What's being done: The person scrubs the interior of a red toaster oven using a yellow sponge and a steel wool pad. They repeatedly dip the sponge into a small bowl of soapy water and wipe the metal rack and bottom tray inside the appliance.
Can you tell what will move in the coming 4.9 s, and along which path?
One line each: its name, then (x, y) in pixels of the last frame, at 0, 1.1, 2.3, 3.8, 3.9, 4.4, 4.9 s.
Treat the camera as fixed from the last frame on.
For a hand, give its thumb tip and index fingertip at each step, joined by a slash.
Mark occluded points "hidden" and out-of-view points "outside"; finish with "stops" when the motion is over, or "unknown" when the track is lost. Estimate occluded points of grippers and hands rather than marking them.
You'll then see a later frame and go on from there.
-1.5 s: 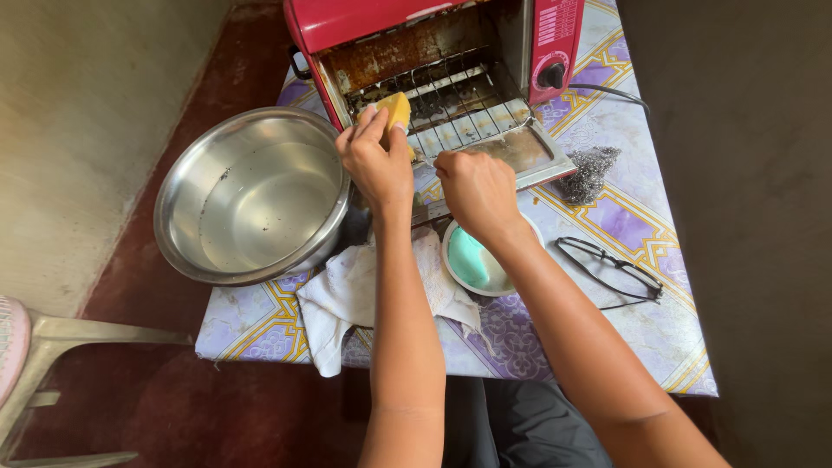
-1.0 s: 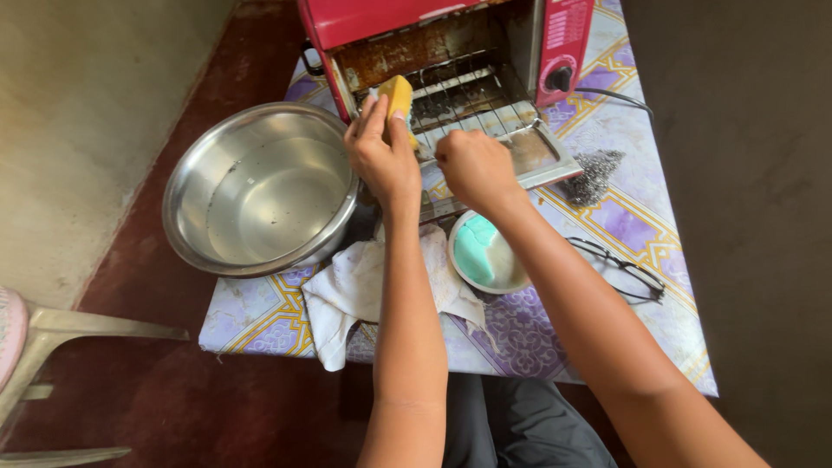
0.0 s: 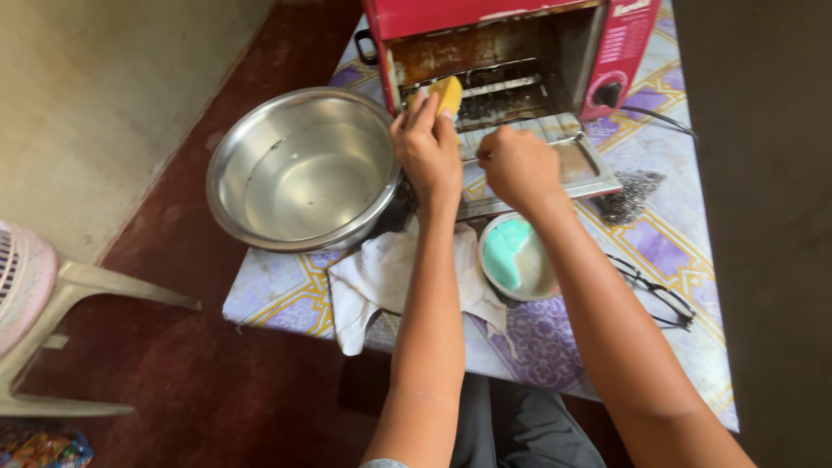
white toothbrush: (469, 160) (474, 160) (475, 158) (486, 152) stops
right hand: (485, 165)/(486, 162) (500, 161)/(493, 162) (496, 166)/(487, 166) (498, 161)/(494, 159) (495, 162)/(491, 159) (500, 156)/(497, 158) (501, 156)/(493, 150)

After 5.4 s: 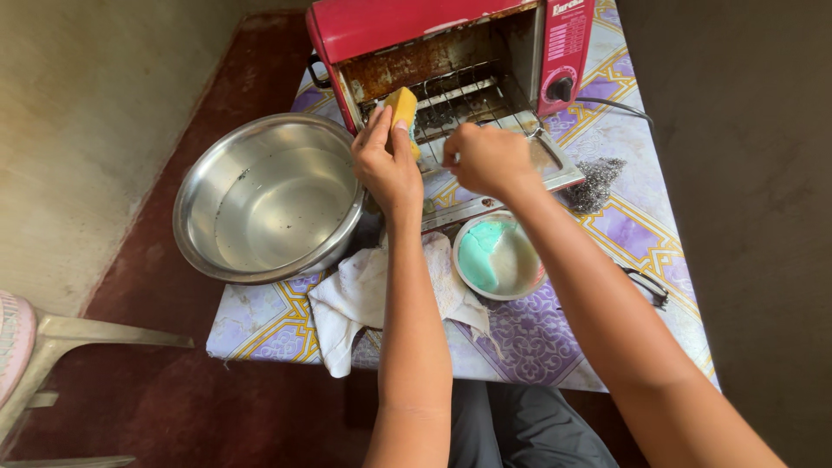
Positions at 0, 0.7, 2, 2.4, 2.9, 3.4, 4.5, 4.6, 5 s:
yellow sponge: (403, 110) (405, 111) (401, 110) (403, 112) (405, 112) (406, 113) (413, 128) stops
white toothbrush: (442, 165) (437, 173) (436, 166) (436, 168) (436, 171) hidden (463, 159) (464, 158) (454, 167)
left hand: (398, 124)/(385, 106) (399, 125)/(387, 107) (399, 126)/(387, 108) (400, 125)/(389, 108) (399, 125)/(388, 108) (401, 127)/(389, 109) (408, 141)/(402, 117) stops
right hand: (456, 167)/(449, 166) (458, 170)/(451, 172) (460, 159)/(451, 159) (462, 160)/(453, 163) (460, 172)/(449, 170) (447, 185)/(446, 184) (478, 158)/(477, 154) (476, 160)/(477, 155) (465, 168)/(462, 165)

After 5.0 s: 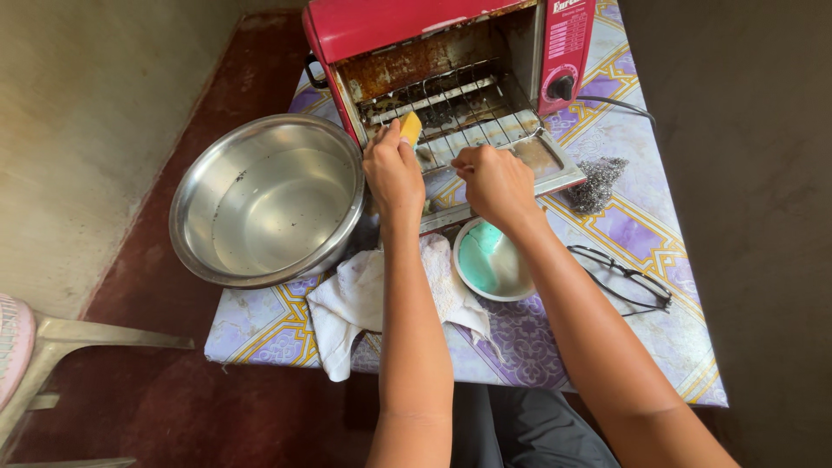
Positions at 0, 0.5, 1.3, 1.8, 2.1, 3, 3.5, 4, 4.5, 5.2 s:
white toothbrush: (451, 168) (456, 163) (456, 163) (452, 164) (458, 162) (452, 162) (450, 166) (510, 111) (493, 149) (473, 158)
right hand: (463, 169)/(459, 166) (468, 169)/(465, 165) (470, 162)/(465, 162) (475, 162)/(468, 163) (480, 165)/(467, 164) (468, 161)/(462, 158) (471, 168)/(462, 166) (528, 120)/(520, 108) (515, 147)/(503, 144) (496, 155)/(484, 155)

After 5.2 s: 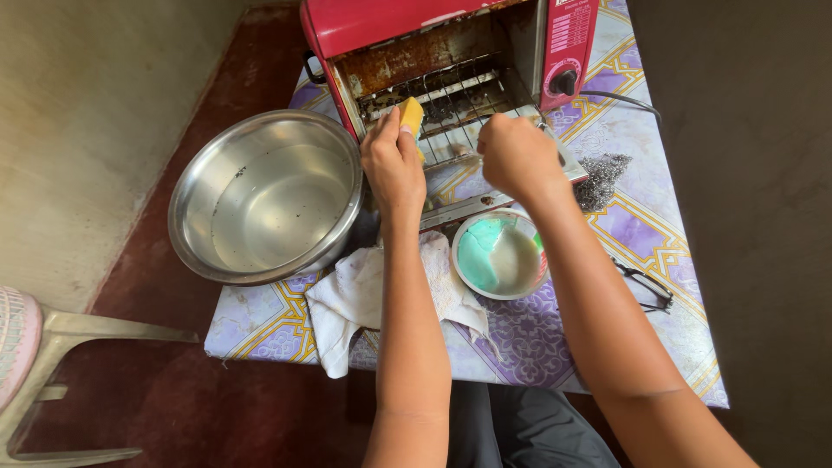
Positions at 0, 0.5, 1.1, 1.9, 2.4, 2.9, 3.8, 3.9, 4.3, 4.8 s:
white toothbrush: (473, 155) (465, 152) (453, 161) (450, 160) (448, 163) (450, 159) (452, 158) (457, 159) (441, 159) (435, 161)
right hand: (496, 152)/(485, 152) (488, 149)/(476, 149) (472, 164)/(463, 163) (477, 153)/(466, 156) (470, 161)/(462, 163) (469, 156)/(461, 156) (473, 160)/(463, 161) (480, 152)/(470, 155) (463, 163)/(453, 160) (460, 165)/(447, 164)

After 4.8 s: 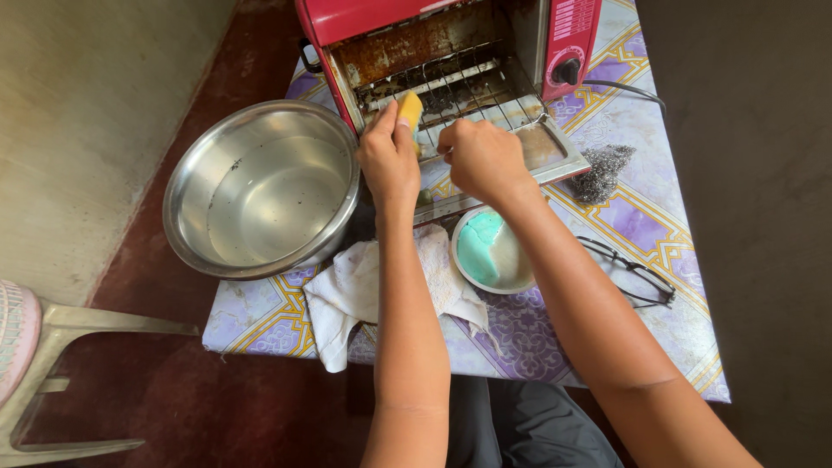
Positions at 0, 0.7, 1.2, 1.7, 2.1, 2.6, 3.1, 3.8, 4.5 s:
yellow sponge: (410, 113) (395, 87) (403, 97) (390, 90) (389, 93) (388, 90) (382, 94) (385, 92) (389, 90)
white toothbrush: (435, 155) (453, 161) (448, 160) (458, 137) (429, 159) (420, 158) (411, 133) (416, 148) (411, 139)
left hand: (401, 120)/(393, 100) (394, 108)/(376, 70) (401, 112)/(383, 79) (386, 108)/(369, 75) stops
right hand: (461, 159)/(447, 157) (477, 159)/(460, 153) (467, 168)/(454, 157) (482, 142)/(471, 130) (456, 159)/(446, 160) (436, 153)/(430, 156) (432, 147)/(426, 150) (432, 149)/(423, 149) (433, 160)/(431, 151)

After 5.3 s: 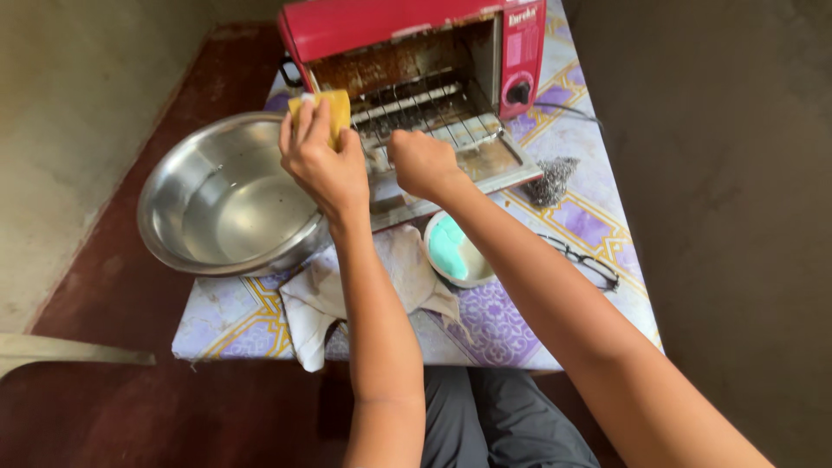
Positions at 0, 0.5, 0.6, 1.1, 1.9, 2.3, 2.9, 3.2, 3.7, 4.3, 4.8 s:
yellow sponge: (328, 114) (322, 115) (321, 113) (324, 115) (435, 158) (453, 223) (442, 232) (445, 236) stops
white toothbrush: (389, 159) (390, 165) (394, 169) (388, 163) (507, 238) (492, 244) (493, 246) (489, 246) (431, 166) (421, 167) (410, 161)
left hand: (342, 126)/(321, 94) (333, 130)/(314, 100) (332, 132)/(313, 102) (336, 133)/(320, 103) (436, 184)/(432, 156) (457, 245)/(452, 218) (453, 256)/(445, 227) stops
right hand: (406, 161)/(396, 159) (403, 165)/(395, 162) (407, 168)/(397, 165) (402, 165)/(393, 162) (520, 246)/(515, 237) (506, 254)/(505, 253) (503, 251)/(501, 247) (495, 256)/(498, 249) (435, 174)/(436, 166) (422, 173)/(422, 173) (423, 168)/(422, 168)

